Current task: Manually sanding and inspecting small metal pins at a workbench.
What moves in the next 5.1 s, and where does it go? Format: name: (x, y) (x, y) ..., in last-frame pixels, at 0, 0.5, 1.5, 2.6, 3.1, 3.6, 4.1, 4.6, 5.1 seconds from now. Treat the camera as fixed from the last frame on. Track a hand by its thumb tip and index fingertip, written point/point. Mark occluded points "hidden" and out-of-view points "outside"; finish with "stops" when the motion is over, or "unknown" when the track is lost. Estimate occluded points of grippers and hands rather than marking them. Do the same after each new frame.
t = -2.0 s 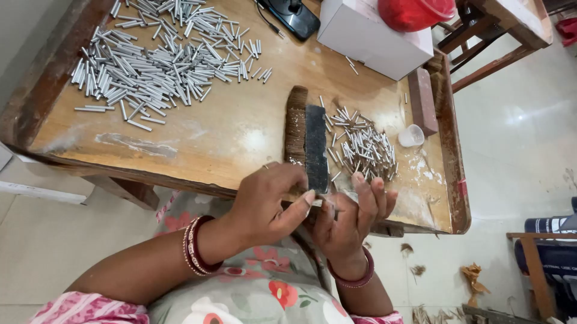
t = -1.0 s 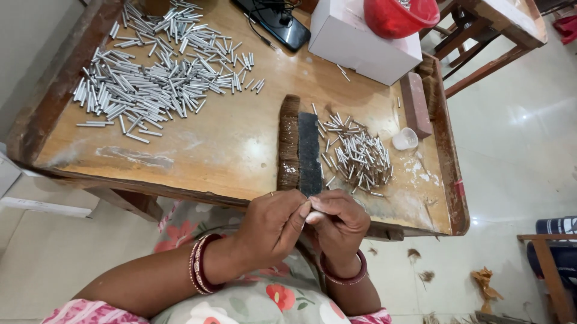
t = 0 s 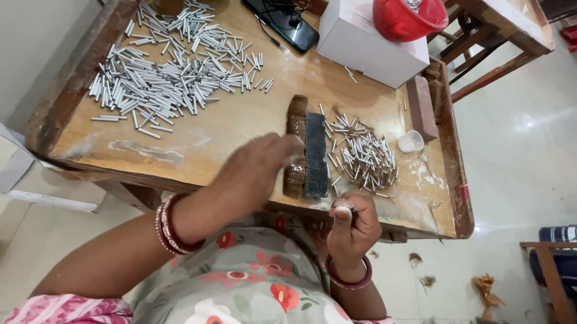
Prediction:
small tuft of brown bristles: hidden hidden hidden hidden hidden hidden (325, 197) (311, 188) (321, 207)
left hand: (278, 161)/(294, 149) (324, 194)/(326, 193) (325, 207)/(327, 204) (312, 192)/(308, 136) (277, 163)/(262, 131) (291, 191)/(287, 182) (318, 199)/(311, 201) (301, 186)/(296, 193) (313, 207)/(307, 209)
right hand: (342, 208)/(341, 206) (350, 213)/(349, 207) (337, 216)/(352, 209) (318, 194)/(324, 183) (299, 186)/(301, 183) (301, 185)/(304, 180) (327, 205)/(332, 200) (333, 210)/(333, 202) (321, 205)/(324, 207)

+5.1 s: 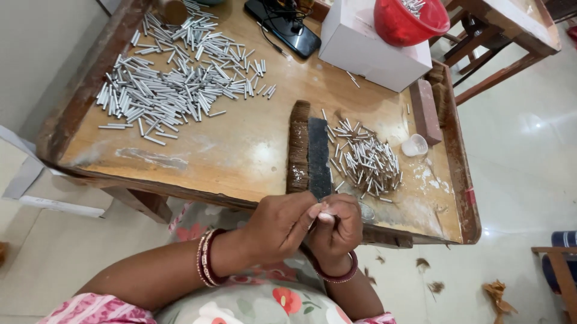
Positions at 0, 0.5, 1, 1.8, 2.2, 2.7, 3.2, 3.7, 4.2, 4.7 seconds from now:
small silver metal tube: (217, 113) (272, 152) (339, 199) (338, 201) (344, 211) hidden hidden hidden hidden hidden
small tuft of brown bristles: (324, 209) (362, 214) (351, 207) (349, 215) (349, 220) hidden hidden hidden hidden hidden
left hand: (316, 209)/(309, 211) (237, 115)/(240, 107) (331, 191)/(333, 194) (326, 202)/(328, 200) (329, 209)/(332, 210) (328, 201)/(329, 194) (299, 201)/(306, 164) (297, 175)/(298, 138) (281, 174)/(270, 132) (297, 198)/(296, 180)
right hand: (324, 207)/(327, 209) (351, 206)/(354, 205) (359, 214)/(356, 207) (345, 218)/(362, 215) (349, 214)/(353, 215) (342, 207)/(346, 209) (327, 193)/(329, 187) (349, 201)/(349, 164) (312, 190)/(317, 185) (307, 189)/(310, 186)

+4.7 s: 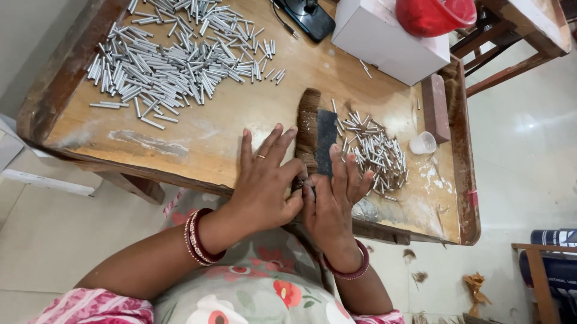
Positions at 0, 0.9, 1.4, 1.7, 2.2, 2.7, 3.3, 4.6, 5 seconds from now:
small silver metal tube: hidden hidden hidden hidden hidden (348, 197) (347, 207) (343, 217) hidden
small tuft of brown bristles: hidden (333, 198) (353, 212) (362, 214) (363, 212) (356, 205) (353, 212) hidden hidden
left hand: (298, 192)/(298, 174) (330, 199)/(321, 201) (298, 162)/(291, 152) (235, 73)/(235, 73) (248, 75)/(257, 66) (340, 190)/(341, 191) (337, 205)/(339, 202) (333, 212)/(334, 214) (310, 192)/(321, 136)
right hand: (308, 183)/(311, 180) (332, 212)/(336, 193) (344, 208)/(344, 203) (352, 208)/(354, 205) (352, 204)/(355, 202) (366, 213)/(361, 205) (351, 209)/(357, 210) (344, 212)/(351, 217) (339, 188)/(348, 173)

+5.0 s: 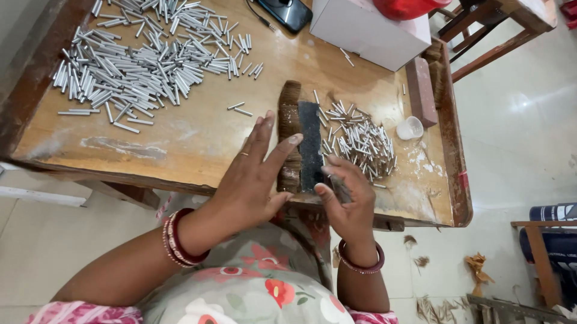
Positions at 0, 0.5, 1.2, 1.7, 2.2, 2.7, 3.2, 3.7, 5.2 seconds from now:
small silver metal tube: (243, 112) (243, 112) (243, 112) (243, 112) (243, 112) (243, 112) (279, 150) (323, 196) (324, 212)
small tuft of brown bristles: hidden hidden hidden (313, 196) (298, 188) (312, 204) (352, 207) (333, 201) hidden
left hand: (289, 190)/(293, 133) (266, 161)/(243, 121) (279, 187)/(276, 182) (305, 199)/(294, 202) (287, 184)/(283, 191) (305, 202)/(299, 209) (243, 118)/(247, 110) (311, 188)/(314, 190) (313, 210)/(316, 207)
right hand: (318, 184)/(326, 168) (294, 191)/(298, 184) (290, 181)/(294, 177) (314, 202)/(321, 197) (331, 202)/(332, 192) (314, 202)/(319, 203) (341, 201)/(344, 195) (340, 207)/(338, 200) (321, 210)/(330, 208)

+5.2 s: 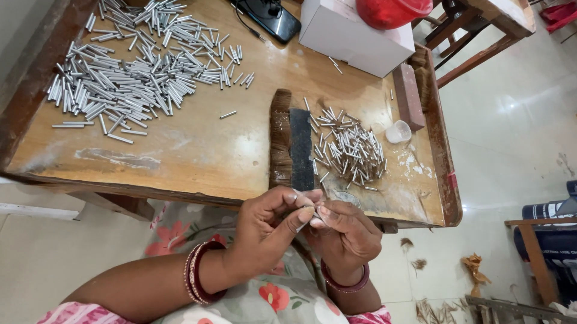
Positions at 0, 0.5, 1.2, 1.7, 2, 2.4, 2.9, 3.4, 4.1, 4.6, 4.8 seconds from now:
small silver metal tube: (228, 114) (228, 114) (228, 114) (228, 114) (228, 114) (228, 114) (228, 114) (261, 145) (318, 199) (319, 210) (317, 207)
small tuft of brown bristles: hidden hidden hidden (298, 190) (308, 200) (308, 210) (303, 207) (340, 208) (328, 206) (324, 214) (329, 215)
left hand: (306, 212)/(309, 209) (281, 191)/(284, 136) (264, 196)/(266, 170) (267, 196)/(264, 189) (301, 204)/(292, 208) (302, 209)/(292, 212) (298, 209)/(291, 216) (219, 117)/(223, 102) (308, 191)/(310, 193) (308, 204)/(312, 204) (305, 203)/(307, 201)
right hand: (315, 212)/(323, 210) (301, 190)/(308, 177) (277, 188)/(282, 185) (304, 190)/(309, 187) (309, 209)/(318, 203) (319, 211)/(316, 205) (302, 212)/(308, 209) (329, 205)/(330, 200) (337, 213)/(334, 205) (319, 210)/(329, 210) (316, 226)/(338, 208)

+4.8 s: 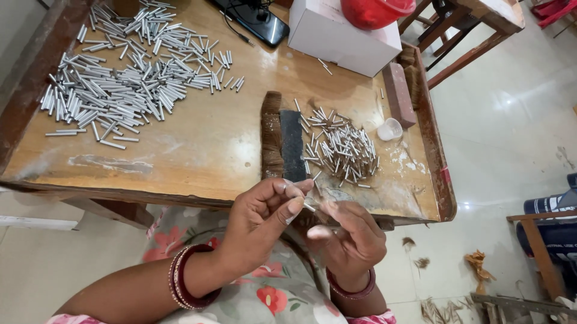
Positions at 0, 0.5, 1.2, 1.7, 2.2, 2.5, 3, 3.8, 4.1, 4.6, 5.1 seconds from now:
small tuft of brown bristles: hidden hidden hidden hidden hidden hidden hidden (296, 212) (294, 210) (308, 211) (334, 209)
left hand: (297, 203)/(300, 201) (301, 210)/(302, 209) (297, 217)/(300, 217) (274, 201)/(275, 141) (240, 167)/(221, 130) (250, 185)/(246, 153) (264, 196)/(261, 188) (291, 214)/(285, 215) (285, 205)/(279, 211) (288, 202)/(281, 202) (191, 79)/(192, 75)
right hand: (310, 226)/(331, 208) (319, 214)/(324, 212) (312, 215)/(318, 218) (300, 197)/(306, 182) (284, 201)/(289, 195) (271, 191)/(275, 192) (278, 187)/(280, 184) (305, 214)/(303, 210) (298, 223)/(303, 198) (299, 204)/(303, 204) (323, 204)/(327, 200)

